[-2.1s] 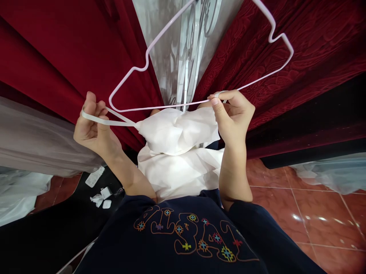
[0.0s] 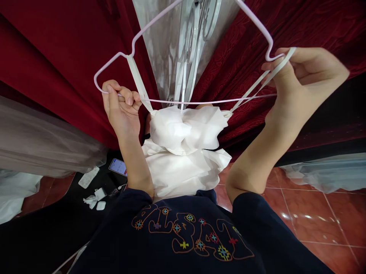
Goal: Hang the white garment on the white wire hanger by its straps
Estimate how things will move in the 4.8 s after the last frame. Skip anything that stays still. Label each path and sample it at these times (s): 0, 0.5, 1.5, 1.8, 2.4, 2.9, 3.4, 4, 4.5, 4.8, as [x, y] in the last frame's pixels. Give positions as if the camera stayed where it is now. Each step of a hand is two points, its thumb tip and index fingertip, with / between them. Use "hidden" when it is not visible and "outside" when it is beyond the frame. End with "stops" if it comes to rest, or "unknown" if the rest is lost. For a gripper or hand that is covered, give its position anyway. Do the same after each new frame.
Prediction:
pale pinkish-white wire hanger: [194, 103] [195, 104] [188, 99] [185, 100] [175, 100] [176, 102] [183, 106] [190, 103] [200, 100] [196, 102]
left hand: [106, 85]/[115, 91] [108, 86]/[118, 92] [131, 91]/[144, 98] [124, 93]/[147, 93] [131, 91]/[143, 98] [135, 87]/[149, 105] [131, 88]/[148, 107] [140, 88]/[153, 106] [103, 105]/[108, 97] [131, 91]/[120, 73]
right hand: [274, 62]/[277, 56] [259, 63]/[261, 53] [189, 109]/[181, 102] [189, 107]/[182, 104] [184, 112]/[177, 104] [226, 94]/[233, 83] [262, 66]/[252, 63] [221, 94]/[211, 102] [213, 99]/[206, 99] [207, 100]/[200, 101]

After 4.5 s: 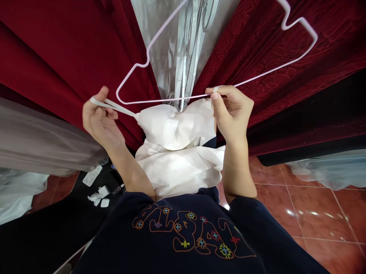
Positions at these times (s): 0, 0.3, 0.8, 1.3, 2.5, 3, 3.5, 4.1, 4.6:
pale pinkish-white wire hanger: [200, 96] [196, 97] [199, 98] [196, 92] [197, 97] [197, 94] [198, 95] [192, 97] [193, 97]
left hand: [100, 104]/[105, 95] [127, 88]/[115, 70] [128, 70]/[130, 79] [89, 90]/[129, 102] [87, 79]/[124, 99] [103, 78]/[125, 101] [94, 77]/[124, 101] [141, 94]/[140, 91] [113, 81]/[128, 73]

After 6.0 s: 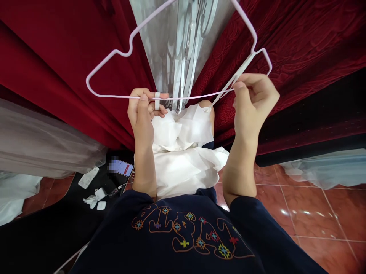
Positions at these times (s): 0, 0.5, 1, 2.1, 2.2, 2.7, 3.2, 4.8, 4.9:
pale pinkish-white wire hanger: [183, 98] [183, 101] [187, 102] [194, 101] [195, 101] [197, 100] [198, 98] [195, 99] [195, 98]
left hand: [144, 90]/[149, 99] [140, 88]/[146, 102] [143, 88]/[147, 103] [129, 99]/[93, 75] [139, 91]/[109, 58] [112, 75]/[122, 74] [86, 89]/[122, 102] [81, 91]/[118, 105] [81, 91]/[119, 105]

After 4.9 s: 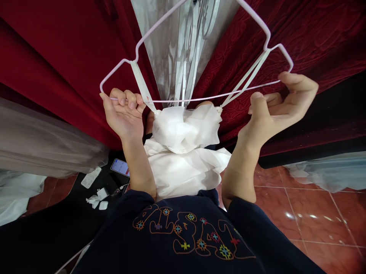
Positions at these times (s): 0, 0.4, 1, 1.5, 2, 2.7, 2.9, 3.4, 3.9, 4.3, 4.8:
pale pinkish-white wire hanger: [196, 100] [193, 102] [191, 101] [185, 101] [182, 98] [182, 100] [182, 100] [186, 104] [191, 102] [191, 103] [199, 101]
white strappy garment: [184, 148] [182, 149] [178, 148] [176, 150] [183, 148] [183, 149] [183, 149] [184, 149] [186, 150] [182, 150] [181, 150]
left hand: [85, 94]/[121, 107] [90, 93]/[123, 105] [52, 89]/[109, 73] [125, 93]/[135, 95] [127, 88]/[139, 101] [125, 90]/[139, 105] [125, 89]/[138, 104] [121, 89]/[137, 103] [126, 90]/[140, 103] [133, 94]/[143, 100] [116, 101]/[121, 108]

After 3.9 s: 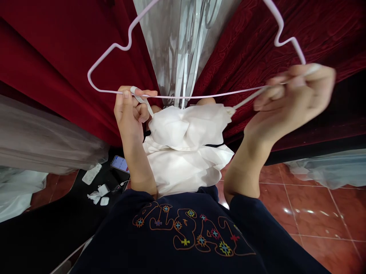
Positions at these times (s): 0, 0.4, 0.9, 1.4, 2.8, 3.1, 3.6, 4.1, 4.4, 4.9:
pale pinkish-white wire hanger: [192, 97] [192, 98] [200, 97] [197, 97] [192, 94] [195, 95] [197, 95] [188, 93] stops
white strappy garment: [186, 147] [183, 147] [181, 147] [180, 146] [188, 144] [188, 144] [185, 146] [182, 146] [180, 147] [178, 148]
left hand: [124, 84]/[138, 98] [131, 89]/[142, 96] [114, 96]/[119, 104] [129, 84]/[115, 67] [109, 81]/[118, 89] [112, 81]/[119, 88] [117, 84]/[123, 91] [134, 89]/[145, 95] [132, 88]/[149, 92] [114, 85]/[136, 86]
right hand: [292, 80]/[285, 75] [206, 92]/[203, 100] [216, 85]/[213, 94] unknown

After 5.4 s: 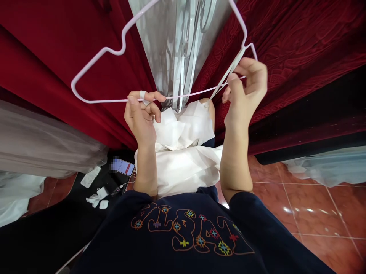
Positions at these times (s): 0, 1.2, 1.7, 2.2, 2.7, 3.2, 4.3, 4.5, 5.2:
pale pinkish-white wire hanger: [174, 97] [175, 99] [195, 98] [193, 95] [199, 94] [199, 98] [196, 96] stops
left hand: [121, 89]/[147, 102] [118, 84]/[143, 106] [129, 82]/[149, 101] [146, 89]/[156, 102] [108, 104]/[98, 96] [153, 86]/[141, 77] [71, 99]/[118, 111] [67, 95]/[117, 112] [63, 101]/[119, 114]

